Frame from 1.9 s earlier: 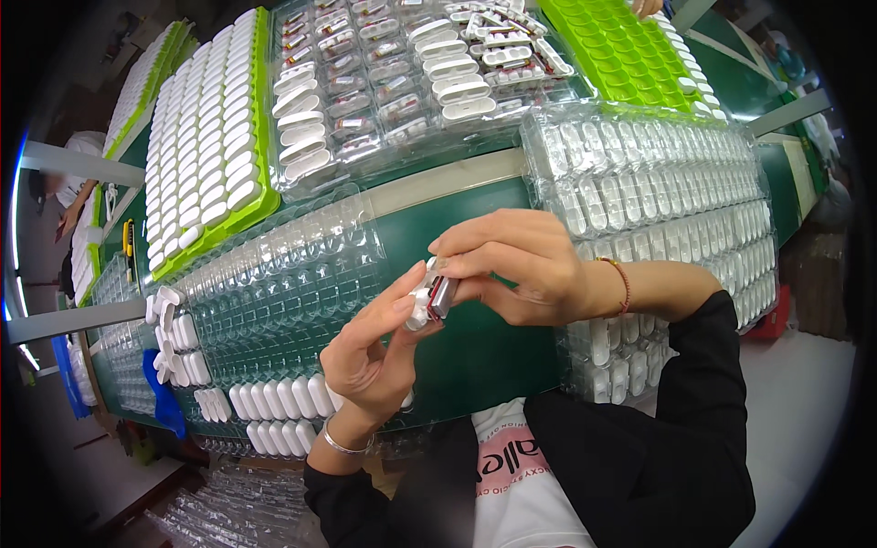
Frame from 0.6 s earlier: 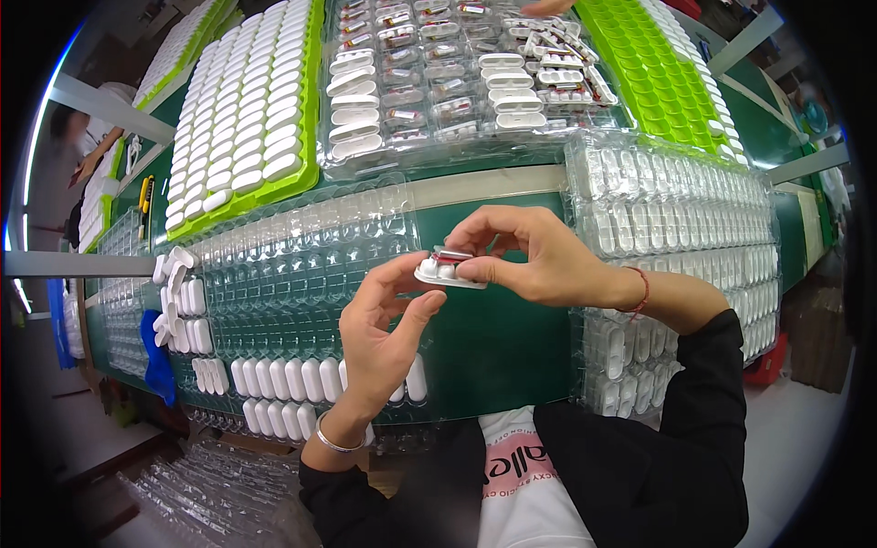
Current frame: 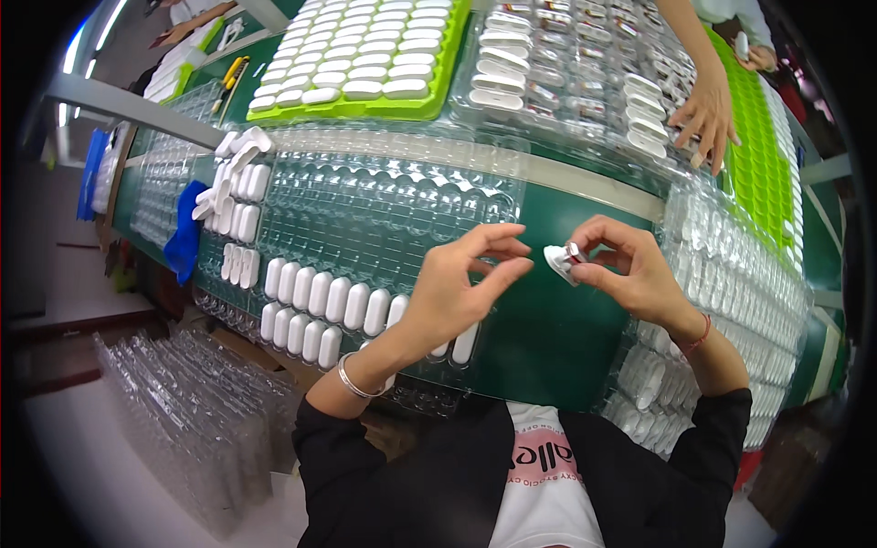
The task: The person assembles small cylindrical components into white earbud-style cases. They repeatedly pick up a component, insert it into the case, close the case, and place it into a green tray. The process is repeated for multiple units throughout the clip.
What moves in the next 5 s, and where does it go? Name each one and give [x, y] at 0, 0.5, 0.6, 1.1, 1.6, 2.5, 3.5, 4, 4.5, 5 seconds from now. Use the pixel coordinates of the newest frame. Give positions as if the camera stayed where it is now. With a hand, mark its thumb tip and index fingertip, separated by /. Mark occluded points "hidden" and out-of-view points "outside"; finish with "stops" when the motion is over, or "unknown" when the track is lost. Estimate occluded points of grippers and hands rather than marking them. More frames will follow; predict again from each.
white earbud case body: hidden hidden hidden [397, 147] [563, 241] [581, 283] [576, 282] [586, 280] [588, 278] [590, 287]
white earbud case lid: hidden hidden hidden [642, 384] [646, 379] [634, 280] [630, 279] [617, 279] [606, 280] [606, 290]
left hand: [516, 264]/[515, 230] [257, 175]/[248, 167] [252, 179]/[243, 170] [391, 159]/[395, 130] [553, 256]/[573, 229] [581, 298]/[584, 250] [574, 294]/[575, 252] [586, 289]/[584, 252] [587, 294]/[586, 259] [587, 311]/[590, 273]
right hand: [575, 270]/[573, 253] [573, 258]/[585, 247] [579, 257]/[589, 243] [701, 374]/[704, 372] [648, 393]/[658, 386] [647, 277]/[615, 266] [637, 285]/[610, 269] [618, 286]/[600, 280] [604, 292]/[596, 285] [600, 304]/[605, 295]

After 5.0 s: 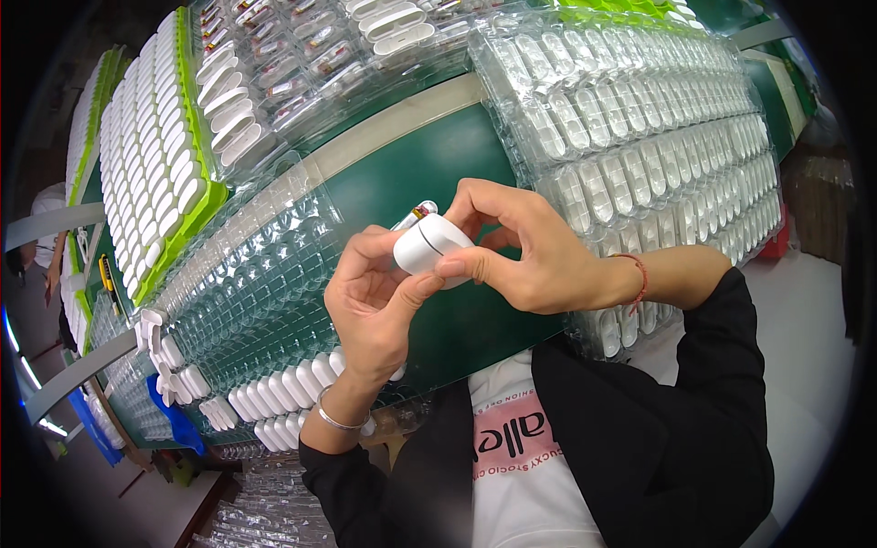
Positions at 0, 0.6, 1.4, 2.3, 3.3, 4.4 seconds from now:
white case insert with battery and red circuit board: [417, 215] [411, 222] [404, 230] [408, 237] [422, 213] [405, 137]
white earbud case body: [422, 255] [411, 253] [310, 312] [327, 312] [331, 305] [353, 291]
white earbud case lid: [447, 240] [431, 222] [319, 281] [336, 281] [342, 273] [366, 258]
left hand: [438, 281]/[412, 239] [403, 268]/[376, 204] [345, 318]/[274, 287] [366, 321]/[287, 286] [374, 315]/[293, 280] [386, 309]/[311, 260]
right hand: [445, 264]/[450, 245] [445, 240]/[442, 211] [417, 225]/[419, 214] [395, 239]/[408, 226] [425, 233]/[394, 208] [438, 146]/[423, 136]

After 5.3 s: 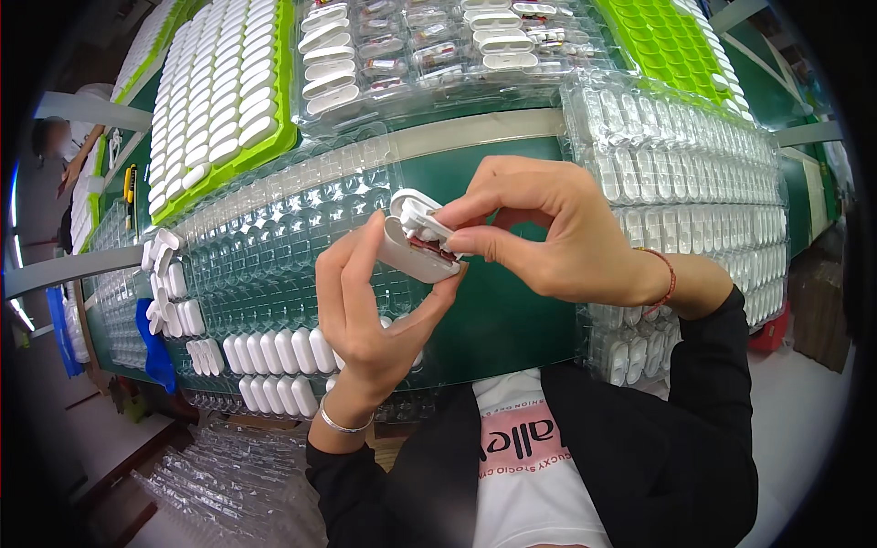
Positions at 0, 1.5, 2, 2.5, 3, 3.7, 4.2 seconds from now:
white case insert with battery and red circuit board: [428, 230] [418, 238] [416, 229] [412, 254] hidden hidden hidden
white earbud case body: [415, 255] [413, 261] [421, 251] [411, 270] [450, 296] [456, 244] [456, 249]
white earbud case lid: [412, 203] [410, 209] [415, 203] [416, 215] [453, 311] [453, 233] [454, 241]
left hand: [443, 263]/[382, 216] [443, 263]/[374, 227] [442, 254]/[386, 215] [458, 265]/[360, 234] [433, 314]/[432, 269] [456, 254]/[448, 238] [441, 253]/[451, 231]
right hand: [464, 247]/[443, 224] [463, 244]/[442, 234] [457, 247]/[447, 240] [455, 244]/[426, 218] [482, 310]/[466, 269] [481, 246]/[468, 233] [487, 232]/[467, 225]

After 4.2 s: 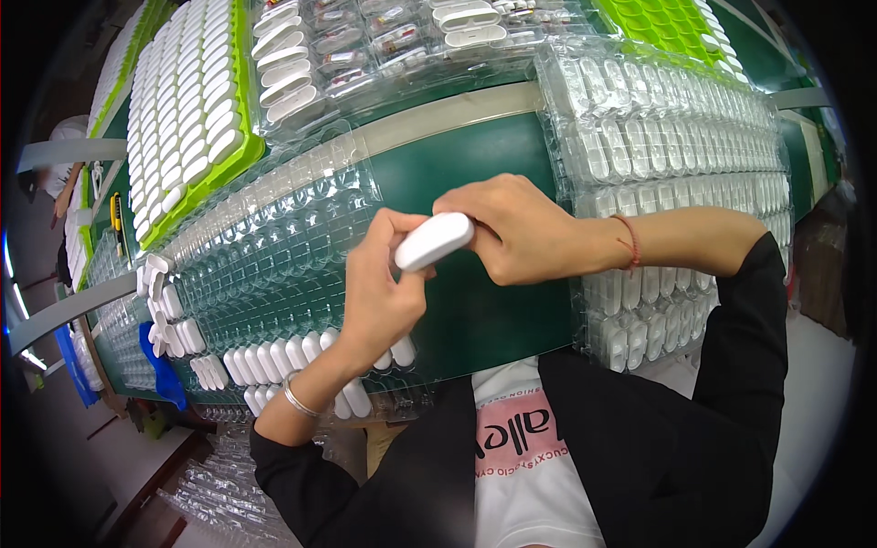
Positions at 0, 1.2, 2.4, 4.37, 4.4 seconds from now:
white earbud case body: [436, 247] [471, 251] [341, 225] [654, 38] [654, 38]
white earbud case lid: [433, 238] [440, 225] [347, 217] [654, 37] [654, 37]
left hand: [421, 251]/[428, 228] [387, 228]/[409, 202] [320, 245]/[309, 211] [290, 313]/[316, 294] [289, 315]/[320, 296]
right hand: [467, 226]/[445, 221] [484, 283]/[466, 248] [442, 238]/[398, 187] outside outside

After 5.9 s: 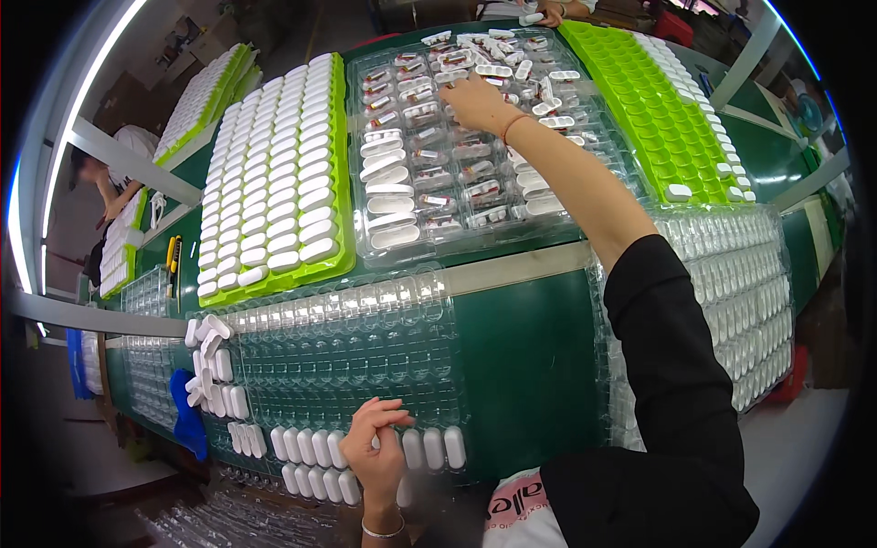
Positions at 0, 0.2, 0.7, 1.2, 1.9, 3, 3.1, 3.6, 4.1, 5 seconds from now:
white case insert with battery and red circuit board: [452, 77] [448, 77] [412, 141] [454, 358] [476, 382] [466, 388] [465, 388] [457, 391] [455, 400] [464, 411]
left hand: [380, 415]/[400, 413] [379, 413]/[399, 412] [383, 396]/[400, 385] [449, 366]/[428, 333] [473, 395]/[457, 361] [469, 398]/[440, 377] [469, 400]/[442, 378] [468, 399]/[435, 379] [470, 402]/[437, 380] [475, 417]/[443, 399]
right hand: [461, 116]/[448, 98] [457, 115]/[445, 98] [430, 152]/[425, 140] [487, 370]/[462, 324] [494, 383]/[479, 362] [486, 383]/[486, 367] [485, 375]/[484, 359] [485, 374]/[469, 359] [486, 380]/[472, 381] [483, 402]/[471, 391]

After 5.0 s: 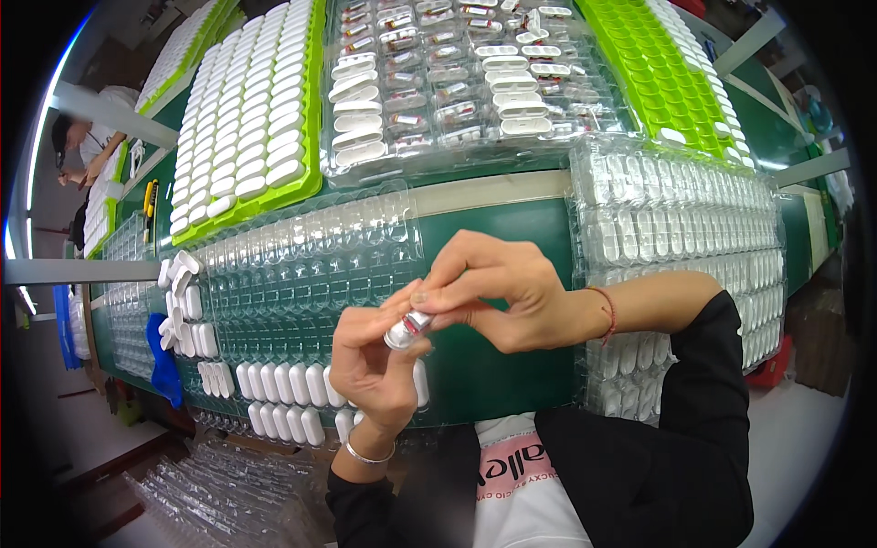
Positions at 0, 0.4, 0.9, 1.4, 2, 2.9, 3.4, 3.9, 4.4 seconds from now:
white case insert with battery and red circuit board: [410, 327] [423, 256] [514, 4] hidden hidden hidden hidden hidden hidden
white case insert with battery and red circuit board: hidden hidden hidden outside [399, 276] [417, 335] [424, 328] [435, 342] [434, 349]
left hand: [430, 342]/[395, 318] [410, 320]/[377, 286] [376, 321]/[367, 296] [375, 317]/[378, 302] [393, 280]/[401, 244] [431, 337]/[413, 317] [440, 344]/[418, 321] [460, 350]/[431, 329] [460, 361]/[431, 339]
right hand: [439, 325]/[422, 307] [452, 250]/[427, 210] [510, 13]/[509, 5] [449, 12]/[439, 8] [445, 281]/[408, 283] [443, 330]/[431, 316] [443, 336]/[439, 313] [459, 336]/[458, 323] [452, 354]/[430, 333]

